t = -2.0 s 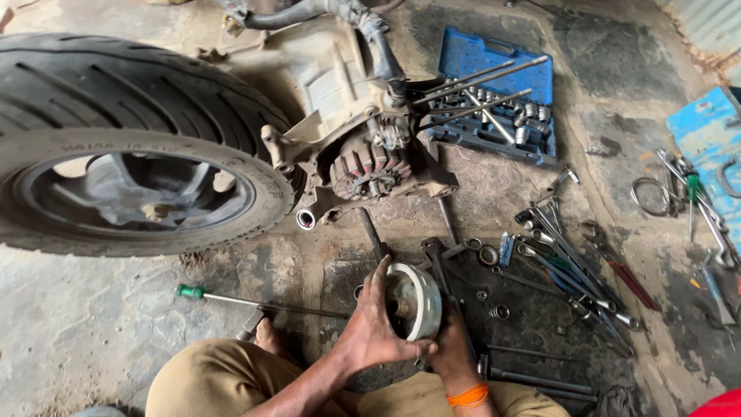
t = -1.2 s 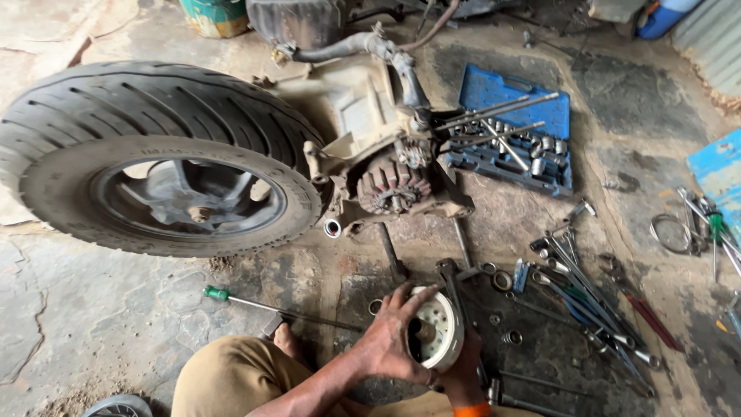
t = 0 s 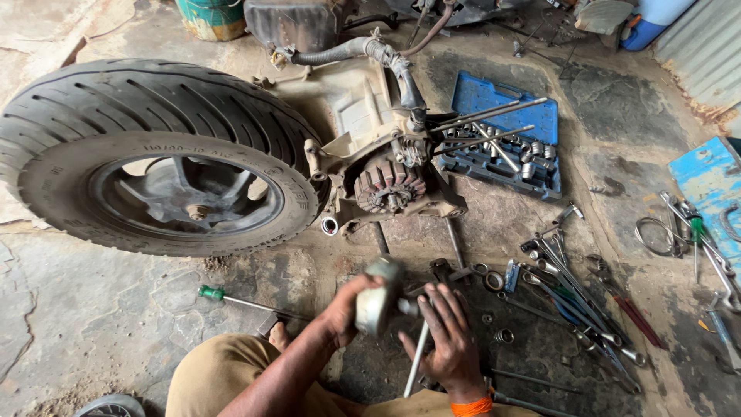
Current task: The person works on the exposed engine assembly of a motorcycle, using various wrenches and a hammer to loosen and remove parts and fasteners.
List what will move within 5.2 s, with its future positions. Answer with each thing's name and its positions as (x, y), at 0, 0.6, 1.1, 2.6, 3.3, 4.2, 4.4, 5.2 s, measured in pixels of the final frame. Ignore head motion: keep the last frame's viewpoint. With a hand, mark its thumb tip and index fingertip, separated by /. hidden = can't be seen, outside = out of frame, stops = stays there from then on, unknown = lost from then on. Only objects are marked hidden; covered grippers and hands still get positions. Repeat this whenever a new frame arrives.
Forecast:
round metal flywheel rotor: (377, 298) (386, 328) (381, 321) (343, 270) (347, 288) (350, 280) (343, 273) (367, 270)
T-handle puller bolt: (419, 336) (431, 366) (426, 345) (388, 287) (385, 267) (385, 257) (385, 258) (425, 311)
long offset ring spanner: (449, 290) (449, 290) (449, 290) (434, 330) (413, 345) (416, 333) (449, 336) (372, 346)
left hand: (378, 283)/(393, 285) (390, 298)/(387, 292) (382, 283)/(396, 309) (355, 248)/(354, 258) (328, 252)/(338, 268) (330, 246)/(344, 253) (327, 247)/(340, 260) (381, 274)/(371, 267)
right hand: (408, 335)/(426, 302) (423, 330)/(417, 329) (416, 317)/(421, 313) (435, 357)/(446, 342) (425, 358)/(423, 360) (427, 352)/(423, 357) (440, 348)/(437, 351) (436, 307)/(417, 320)

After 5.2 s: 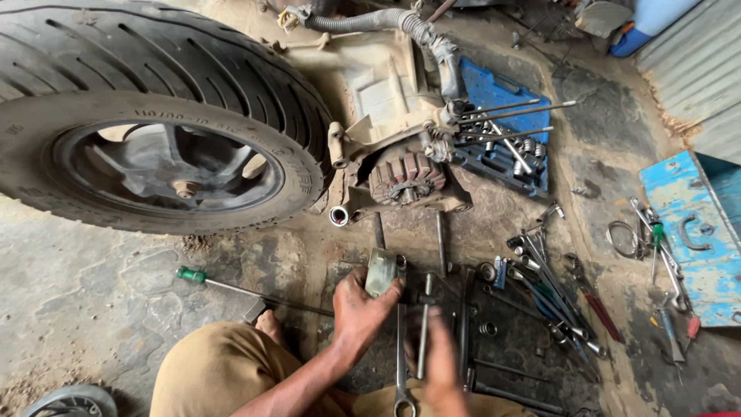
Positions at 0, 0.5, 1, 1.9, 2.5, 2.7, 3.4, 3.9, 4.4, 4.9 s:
round metal flywheel rotor: (381, 276) (397, 279) (414, 292) (392, 291) (378, 277) (381, 271) (386, 270) (386, 273) (376, 270) (379, 283)
T-handle puller bolt: (425, 319) (438, 314) (464, 314) (433, 330) (401, 336) (410, 320) (416, 342) (429, 319) (411, 311) (400, 351)
left hand: (397, 281)/(384, 273) (416, 295)/(407, 287) (433, 308)/(419, 303) (408, 310)/(389, 298) (394, 282)/(389, 274) (399, 276)/(385, 281) (400, 279)/(384, 278) (395, 288)/(385, 281) (390, 273)/(375, 279) (389, 295)/(370, 293)
right hand: (437, 316)/(416, 327) (420, 330)/(415, 319) (466, 315)/(457, 307) (437, 298)/(428, 299) (464, 289)/(439, 284) (400, 341)/(380, 350) (407, 351)/(400, 329) (435, 320)/(416, 304) (414, 325)/(414, 321) (413, 347)/(397, 338)

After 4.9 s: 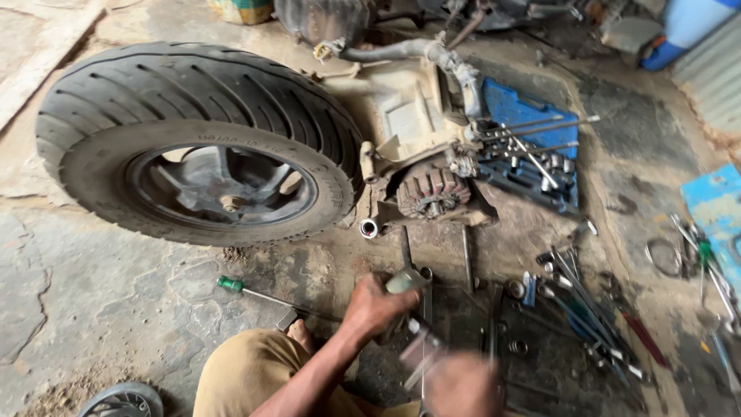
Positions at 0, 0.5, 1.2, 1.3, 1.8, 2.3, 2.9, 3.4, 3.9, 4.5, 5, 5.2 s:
round metal flywheel rotor: (402, 290) (400, 290) (395, 278) (393, 281) (390, 278) (384, 287) (393, 280) (395, 283) (396, 283) (394, 274) stops
T-handle puller bolt: (426, 357) (437, 352) (419, 350) (430, 342) (429, 336) (415, 354) (433, 338) (447, 339) (450, 329) (440, 328) (438, 327) (432, 318)
left hand: (412, 301)/(394, 300) (408, 304)/(400, 292) (407, 283)/(389, 273) (410, 289)/(388, 272) (405, 284)/(381, 269) (400, 289)/(389, 282) (400, 291)/(380, 273) (418, 289)/(384, 264) (405, 289)/(374, 273) (403, 278)/(385, 275) (403, 271)/(394, 273) (406, 271)/(398, 273)
right hand: (439, 353)/(423, 344) (441, 385)/(443, 375) (409, 383)/(395, 377) (418, 356)/(407, 357) (441, 334)/(408, 352) (413, 362)/(404, 346) (451, 332)/(438, 338) (487, 318)/(469, 332) (471, 326)/(462, 349) (443, 353)/(428, 349) (446, 330)/(433, 326) (447, 350)/(447, 335)

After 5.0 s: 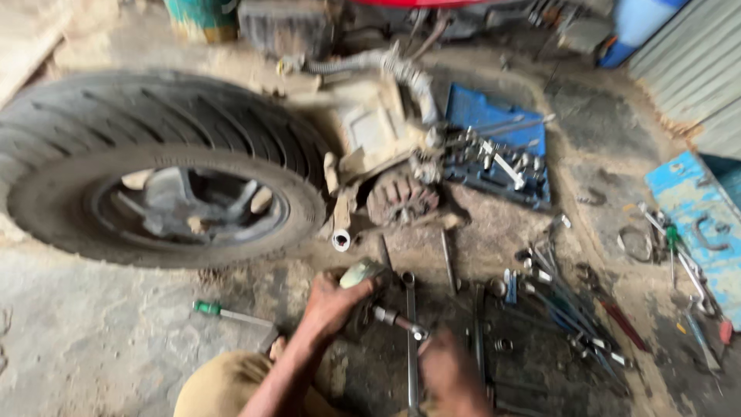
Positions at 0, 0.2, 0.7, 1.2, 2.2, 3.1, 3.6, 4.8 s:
T-handle puller bolt: (417, 334) (408, 326) (414, 360) (429, 332) (408, 339) (435, 343) (434, 316) (437, 321)
left hand: (375, 281)/(367, 283) (377, 281)/(371, 283) (379, 289)/(371, 297) (381, 290)/(373, 282) (373, 281)/(370, 283) (381, 302)/(372, 292) (373, 286)/(362, 299) (367, 285)/(359, 288)
right hand: (424, 336)/(412, 334) (423, 359)/(424, 343) (407, 392)/(397, 378) (418, 315)/(421, 286) (416, 362)/(403, 356) (481, 318)/(447, 316) (443, 314)/(428, 284) (429, 325)/(433, 301)

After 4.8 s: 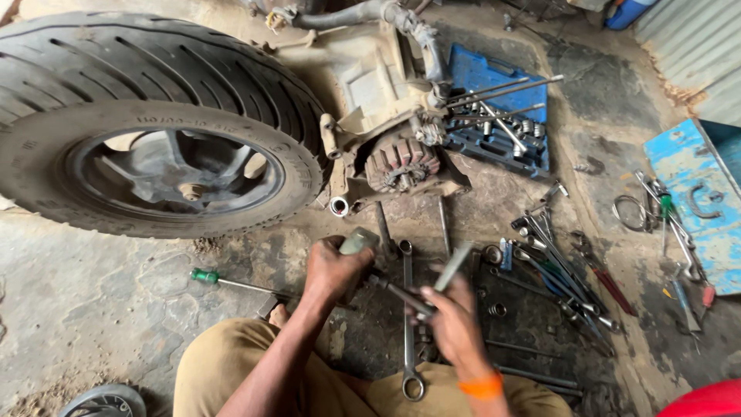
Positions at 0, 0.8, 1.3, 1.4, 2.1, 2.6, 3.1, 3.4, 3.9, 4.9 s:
round metal flywheel rotor: (357, 251) (353, 252) (348, 240) (348, 242) (354, 242) (353, 240) (358, 239) (357, 239) (363, 240) (366, 271)
long offset ring spanner: (409, 322) (409, 322) (424, 327) (419, 328) (417, 339) (423, 334) (447, 328) (416, 332) (416, 339) (414, 354)
left hand: (368, 253)/(361, 257) (364, 245)/(360, 258) (359, 228)/(350, 241) (365, 227)/(337, 231) (370, 243)/(342, 240) (363, 238)/(360, 248) (369, 239)/(351, 242) (371, 239)/(344, 236) (379, 247)/(363, 244) (386, 263)/(374, 280)
right hand: (429, 293)/(433, 271) (525, 335)/(535, 325) (417, 314)/(416, 305) (412, 333)/(412, 315) (412, 351)/(408, 331) (415, 355)/(405, 347) (439, 357)/(430, 344) (421, 380)/(429, 342) (423, 380)/(426, 331) (408, 391)/(403, 374)

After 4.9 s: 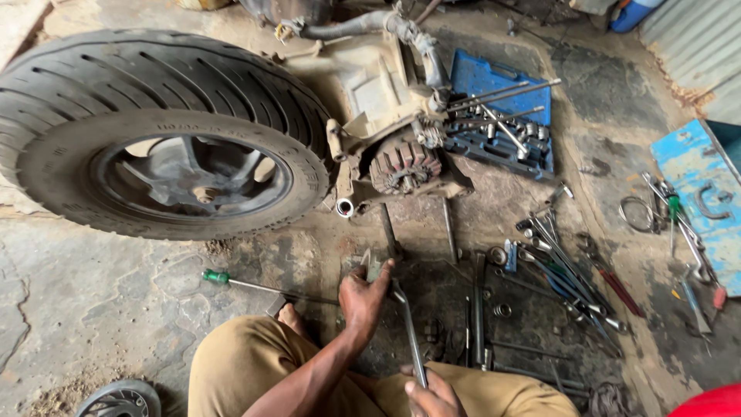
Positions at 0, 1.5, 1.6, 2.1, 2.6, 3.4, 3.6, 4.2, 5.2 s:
round metal flywheel rotor: (369, 272) (385, 293) (387, 291) (416, 266) (380, 228) (429, 271) (398, 242) (393, 235) (406, 260)
long offset ring spanner: (416, 353) (444, 292) (447, 297) (475, 281) (416, 332) (448, 319) (457, 315) (344, 242) (375, 316)
left hand: (389, 264)/(378, 281) (411, 308)/(399, 302) (415, 310)/(405, 305) (422, 285)/(415, 266) (395, 249)/(381, 226) (439, 301)/(428, 279) (416, 266)/(405, 249) (404, 257)/(393, 233) (410, 277)/(404, 266)
right hand: (411, 391)/(406, 375) (493, 246)/(486, 252) (493, 252)/(486, 260) (505, 238)/(503, 241) (489, 298)/(472, 294) (438, 300)/(423, 308) (489, 301)/(461, 316) (398, 260)/(385, 256) (423, 289)/(411, 298)

